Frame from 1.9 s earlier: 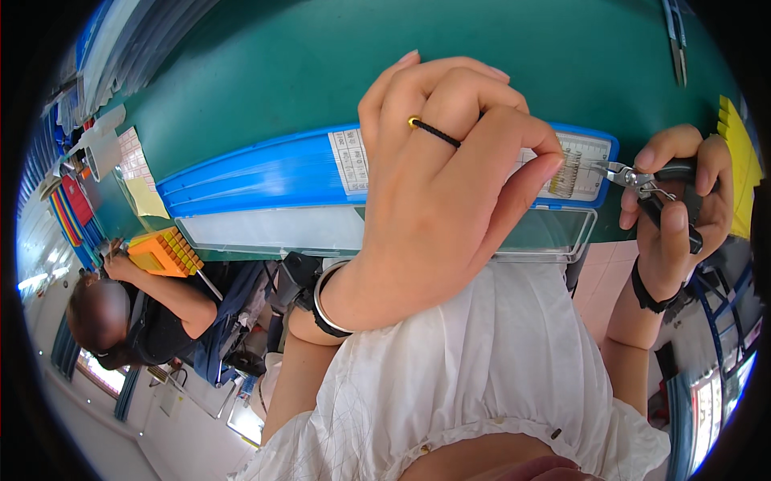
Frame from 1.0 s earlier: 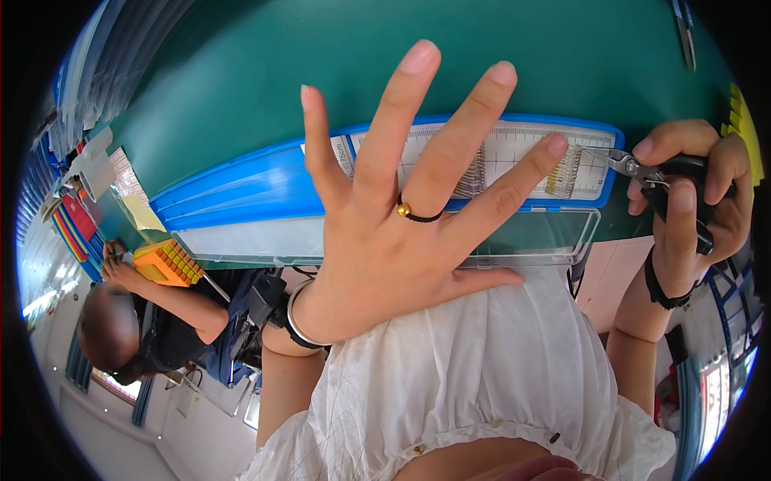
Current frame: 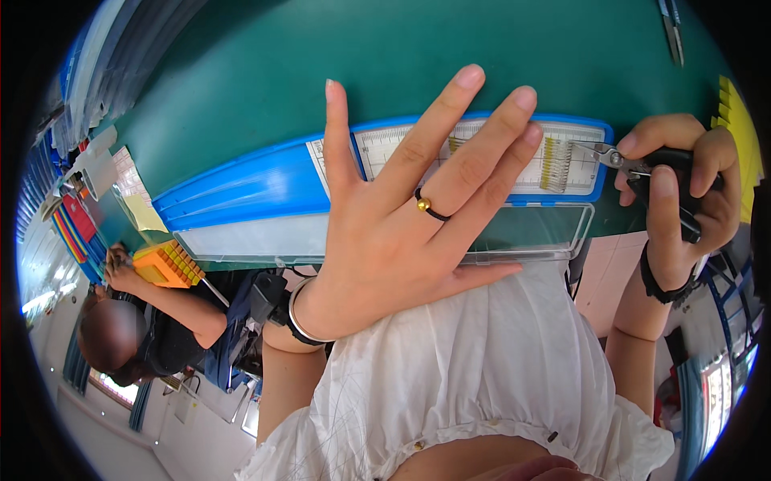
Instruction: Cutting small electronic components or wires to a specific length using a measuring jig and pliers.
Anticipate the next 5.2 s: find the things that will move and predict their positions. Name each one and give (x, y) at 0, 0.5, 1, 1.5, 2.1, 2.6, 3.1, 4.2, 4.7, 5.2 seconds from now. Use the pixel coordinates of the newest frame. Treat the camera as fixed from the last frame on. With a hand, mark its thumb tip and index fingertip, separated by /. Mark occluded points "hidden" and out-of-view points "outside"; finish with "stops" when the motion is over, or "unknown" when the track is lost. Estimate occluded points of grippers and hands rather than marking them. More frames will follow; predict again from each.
black-handled pliers: (638, 167) (637, 165) (677, 277) (749, 235) hidden hidden (720, 332) (406, 315) (415, 318) (418, 319)
left hand: (498, 262)/(524, 139) (501, 255)/(528, 134) (481, 245)/(491, 133) (480, 233)/(499, 131) (495, 255)/(513, 139) (574, 434)/(672, 409) (193, 261)/(190, 252) (162, 208)/(151, 204) (159, 207)/(157, 209) (160, 205)/(147, 211)
right hand: (661, 162)/(692, 172) (659, 154)/(688, 167) (662, 279)/(697, 273) unknown

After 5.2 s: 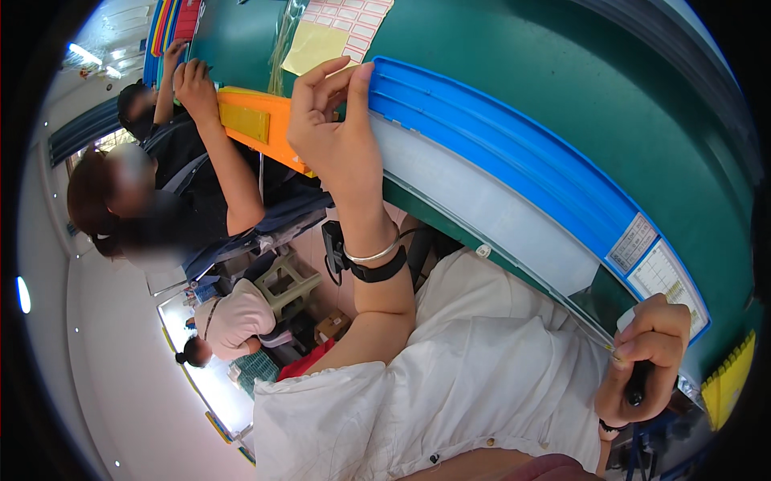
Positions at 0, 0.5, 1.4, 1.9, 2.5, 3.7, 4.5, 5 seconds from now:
black-handled pliers: (637, 381) (635, 378) (712, 321) hidden (713, 327) (704, 322) (708, 339) (711, 355)
fishing line with gold hooks: (614, 352) (612, 350) (710, 288) (726, 262) (723, 264) (713, 254) (713, 258) (702, 317)
left hand: (367, 68)/(341, 57) (371, 69)/(346, 73) (670, 257)/(690, 244) (682, 270)/(710, 255) (679, 281)/(704, 264) (625, 334)/(662, 277) (683, 263)/(689, 257) (692, 303)/(699, 304)
right hand: (606, 346)/(616, 355) (604, 343)/(616, 349) (707, 294)/(716, 293) unknown

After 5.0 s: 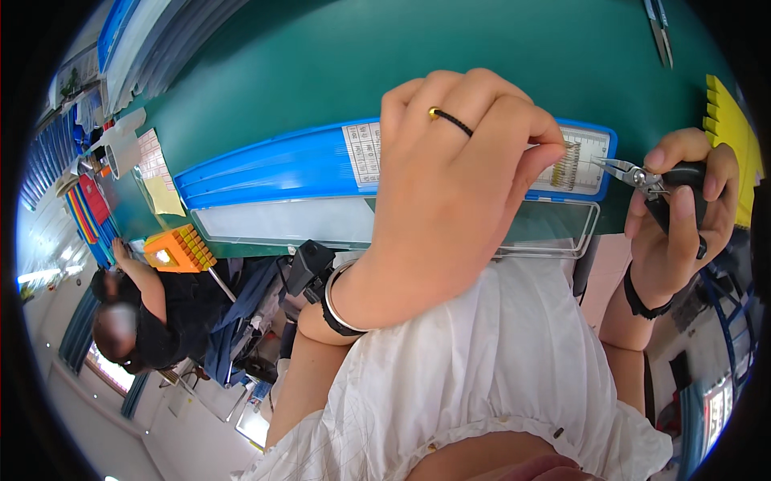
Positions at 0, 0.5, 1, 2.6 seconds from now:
black-handled pliers: (653, 184) (645, 183) (645, 167) (666, 170)
left hand: (533, 145)/(539, 138) (534, 164)/(538, 146) (535, 263)/(533, 157) (240, 204)/(188, 189)
right hand: (684, 186)/(700, 181) (673, 184)/(694, 175) (678, 170)/(692, 167) (682, 165)/(694, 173)

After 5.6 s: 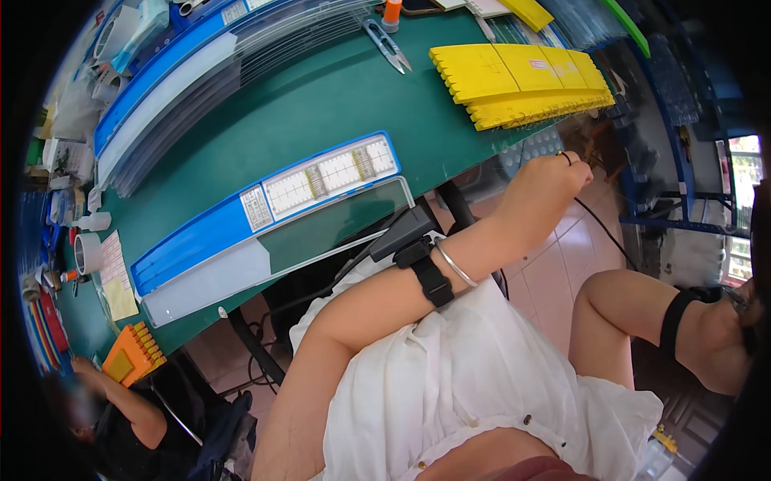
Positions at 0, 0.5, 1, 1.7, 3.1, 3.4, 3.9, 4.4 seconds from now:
black-handled pliers: hidden (712, 260) (385, 262) (415, 150) (418, 139) (322, 222) (306, 223) (305, 218)
fishing line with gold hooks: hidden hidden (297, 285) hidden (271, 134) (252, 228) (244, 231) (238, 227)
left hand: (581, 186)/(584, 182) (490, 190)/(496, 180) (142, 285)/(139, 282) (127, 296)/(127, 285) (158, 282)/(149, 271) (143, 280)/(135, 276) stops

